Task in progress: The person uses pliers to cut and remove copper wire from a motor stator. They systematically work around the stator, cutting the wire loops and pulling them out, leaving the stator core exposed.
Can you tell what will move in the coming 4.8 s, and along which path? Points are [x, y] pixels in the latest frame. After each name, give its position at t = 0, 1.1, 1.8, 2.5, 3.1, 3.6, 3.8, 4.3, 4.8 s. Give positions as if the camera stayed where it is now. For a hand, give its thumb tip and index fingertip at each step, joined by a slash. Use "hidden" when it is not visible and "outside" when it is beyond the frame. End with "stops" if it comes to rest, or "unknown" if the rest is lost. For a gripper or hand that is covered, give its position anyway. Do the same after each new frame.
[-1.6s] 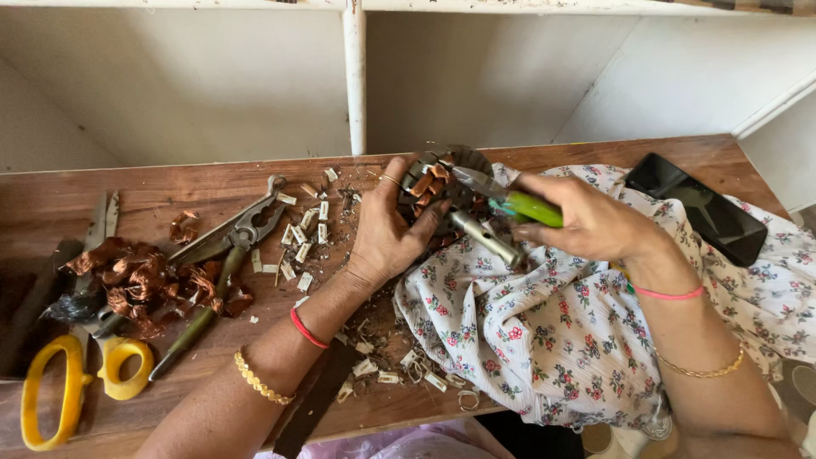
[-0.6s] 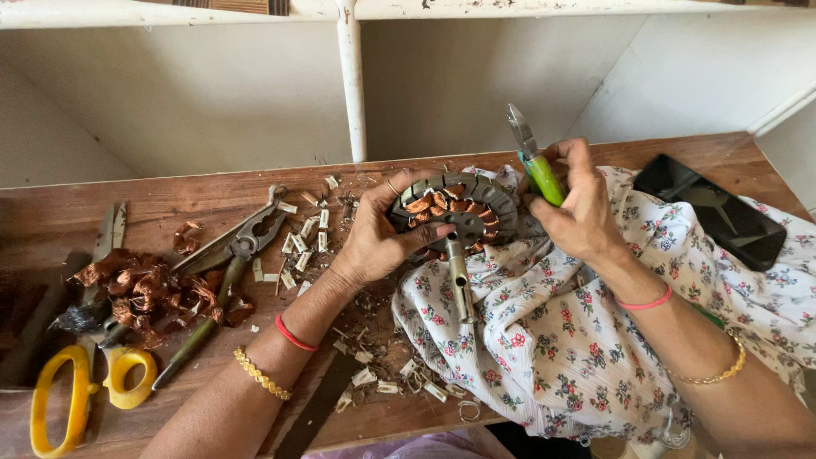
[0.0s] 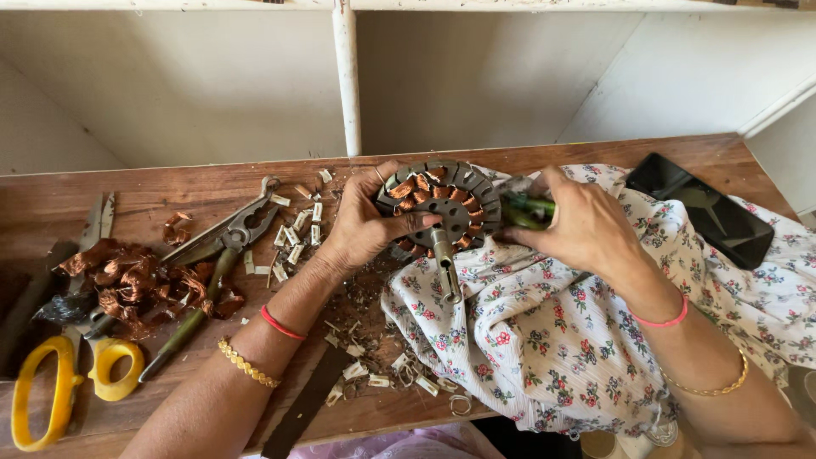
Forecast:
round motor stator with copper windings and shaft: [441, 210] [451, 226] [452, 234] [450, 232] [449, 244] [457, 215] [458, 223] [437, 227] [426, 208]
green-handled cutting pliers with teal tips: [525, 208] [551, 227] [551, 227] [551, 227] [551, 227] [551, 227] [551, 227] [551, 227] [507, 216]
left hand: [431, 222]/[427, 182] [448, 254]/[434, 174] [412, 214]/[444, 161] [381, 198]/[451, 156] [390, 173]/[454, 208] [418, 164]/[401, 130] [412, 167]/[370, 158] [482, 252]/[410, 252] [423, 207]/[415, 182]
right hand: [514, 229]/[537, 192] [470, 266]/[473, 235] [467, 276]/[466, 239] [470, 274]/[472, 244] [467, 282]/[467, 246] [464, 257]/[470, 241] [464, 266]/[483, 226] [443, 318]/[454, 263] [490, 243]/[515, 210]

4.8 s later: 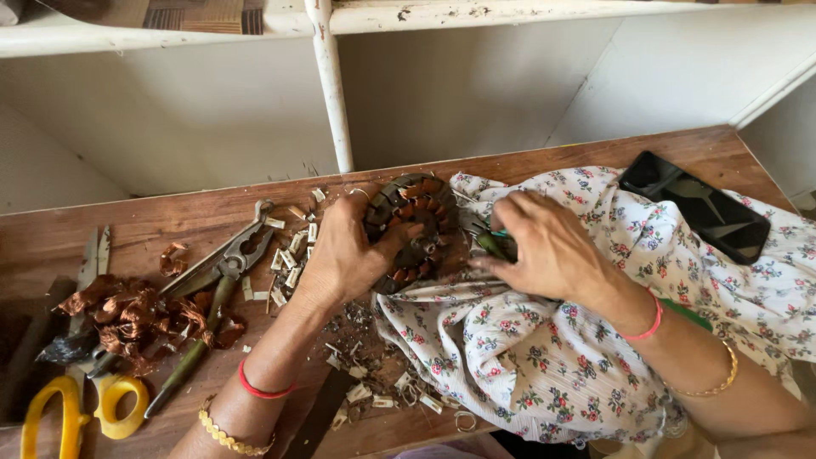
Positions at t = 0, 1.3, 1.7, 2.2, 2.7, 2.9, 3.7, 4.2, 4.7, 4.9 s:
round motor stator with copper windings and shaft: [414, 229] [416, 229] [417, 228] [419, 224] [419, 225] [422, 224] [422, 222] [416, 225] [436, 239] [443, 246]
green-handled cutting pliers with teal tips: [495, 240] [488, 239] [537, 201] [513, 170] [497, 146] [498, 136] [468, 141] [483, 145] [535, 121] [523, 171]
left hand: [411, 230]/[403, 204] [409, 238]/[413, 208] [411, 227]/[399, 209] [415, 219]/[403, 199] [417, 220]/[405, 197] [413, 222]/[405, 199] [424, 225]/[412, 198] [417, 228]/[408, 207] [423, 263]/[419, 232] [430, 267]/[423, 243]
right hand: [481, 259]/[506, 226] [526, 290]/[516, 238] [543, 246]/[539, 226] [570, 183]/[553, 168] [542, 153]/[548, 135] [552, 148]/[556, 122] [529, 142]/[537, 99] [566, 143]/[544, 131] [568, 146]/[563, 128] [556, 203]/[547, 187]

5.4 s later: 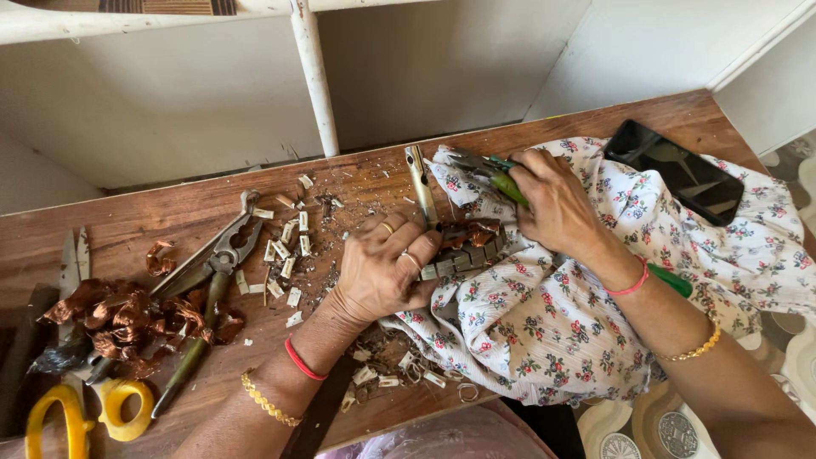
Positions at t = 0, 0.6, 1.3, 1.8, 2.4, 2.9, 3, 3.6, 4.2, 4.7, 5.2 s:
round motor stator with copper windings and shaft: [455, 251] [411, 220] [427, 215] [430, 216] [430, 219] stops
green-handled cutting pliers with teal tips: [500, 176] [522, 171] [527, 149] [520, 139] [523, 139] [515, 135] [516, 131] [540, 152] [524, 154] [516, 151] [511, 140]
left hand: [430, 277]/[434, 237] [407, 212]/[396, 191] [428, 215]/[418, 194] [434, 214]/[426, 192] [433, 215]/[420, 186] [425, 222]/[413, 197] [424, 222]/[410, 197] [426, 220]/[420, 193] [425, 219]/[421, 190] [429, 221]/[416, 191] [426, 220]/[410, 190]
right hand: [525, 205]/[515, 176] [553, 180]/[539, 166] [559, 163]/[574, 141] [562, 151]/[579, 119] [580, 132]/[585, 112] [576, 140]/[544, 131] [576, 137]/[547, 128] [594, 156]/[595, 130] [573, 151]/[591, 139] [561, 145]/[573, 122] [585, 131]/[543, 122]

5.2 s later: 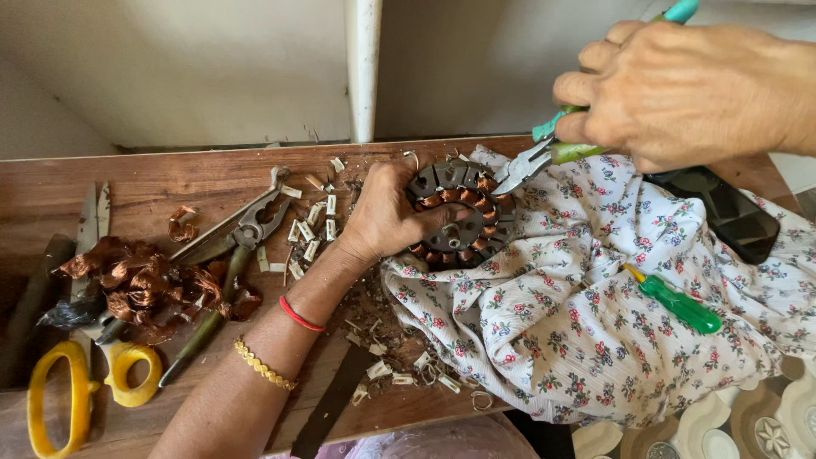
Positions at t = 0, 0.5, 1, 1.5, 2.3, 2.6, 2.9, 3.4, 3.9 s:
green-handled cutting pliers with teal tips: [558, 143] [564, 147] [577, 155] [578, 140] [548, 182] [555, 173] [556, 170] [584, 147] [587, 154]
left hand: [460, 214]/[447, 182] [461, 213]/[448, 180] [467, 211]/[441, 190] [466, 209]/[443, 185] [462, 223]/[442, 199] [460, 218]/[445, 198] [465, 222]/[453, 201] [466, 214]/[456, 179] [467, 217]/[455, 184]
right hand: [638, 142]/[594, 128] [622, 148]/[573, 140] [648, 176]/[578, 159] [598, 186]/[601, 158] [603, 197]/[551, 153] [561, 139]/[549, 121] [585, 126]/[571, 111] [629, 127]/[654, 122] [650, 138]/[665, 126]

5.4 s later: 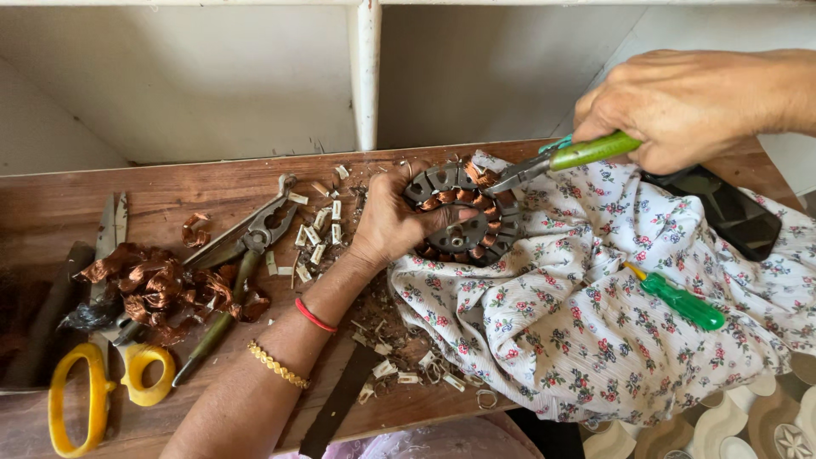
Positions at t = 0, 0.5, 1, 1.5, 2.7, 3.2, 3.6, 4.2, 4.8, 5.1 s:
green-handled cutting pliers with teal tips: [564, 154] [566, 167] [575, 155] [565, 157] [569, 177] [570, 174] [562, 174] [643, 171] [473, 210] [474, 209]
small copper wire coil: [477, 173] [484, 165] [486, 168] [486, 168] [497, 168] [488, 179] [488, 179] [566, 128] [408, 188] [416, 181]
left hand: [468, 216]/[448, 191] [465, 216]/[450, 189] [466, 217]/[448, 188] [466, 218]/[454, 186] [467, 219]/[450, 193] [467, 219]/[453, 190] [467, 221]/[451, 195] [463, 220]/[446, 191] [438, 186]/[421, 166] [432, 175]/[424, 156]
right hand: [641, 161]/[618, 153] [646, 184]/[609, 173] [644, 165]/[597, 146] [602, 150]/[599, 139] [641, 201]/[582, 185] [609, 174]/[595, 160] [609, 183]/[589, 168] [686, 217]/[654, 184] [503, 210]/[497, 198] [505, 216]/[499, 202]

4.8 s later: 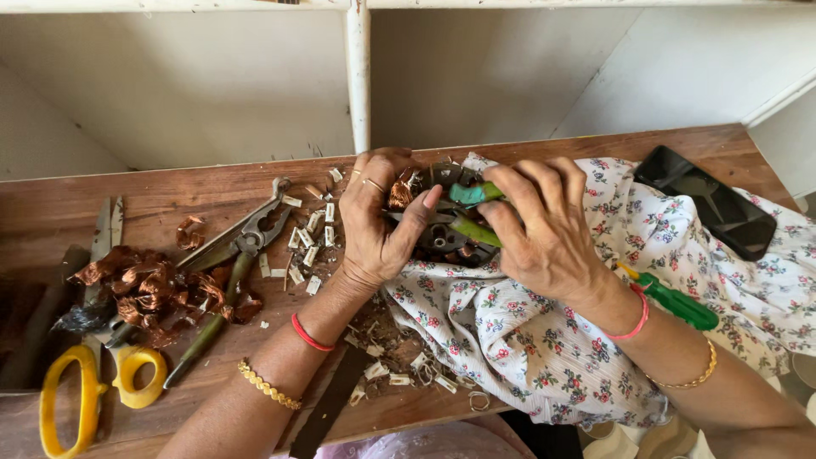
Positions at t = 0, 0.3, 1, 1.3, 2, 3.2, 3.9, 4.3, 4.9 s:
round motor stator with copper windings and shaft: [449, 223] [449, 223] [449, 223] [449, 223] [449, 223] [446, 211] stops
green-handled cutting pliers with teal tips: [468, 214] [469, 214] [474, 210] [477, 211] [481, 211] [533, 156] [516, 194] [509, 198] [509, 196]
small copper wire coil: [402, 193] [410, 186] [397, 167] [337, 156] hidden hidden hidden hidden hidden
left hand: [432, 190]/[415, 170] [426, 180]/[418, 160] [420, 154]/[401, 132] [355, 158]/[335, 170] [233, 283]/[197, 220] [433, 210]/[424, 185] [438, 213]/[436, 157] [437, 216]/[440, 164] [434, 213]/[437, 169]
right hand: [499, 215]/[492, 202] [501, 221]/[494, 207] [508, 214]/[502, 202] [512, 216]/[502, 206] [513, 214]/[503, 206] [521, 207]/[523, 185] [523, 236]/[506, 205] [515, 234]/[502, 214] [514, 232]/[503, 211]

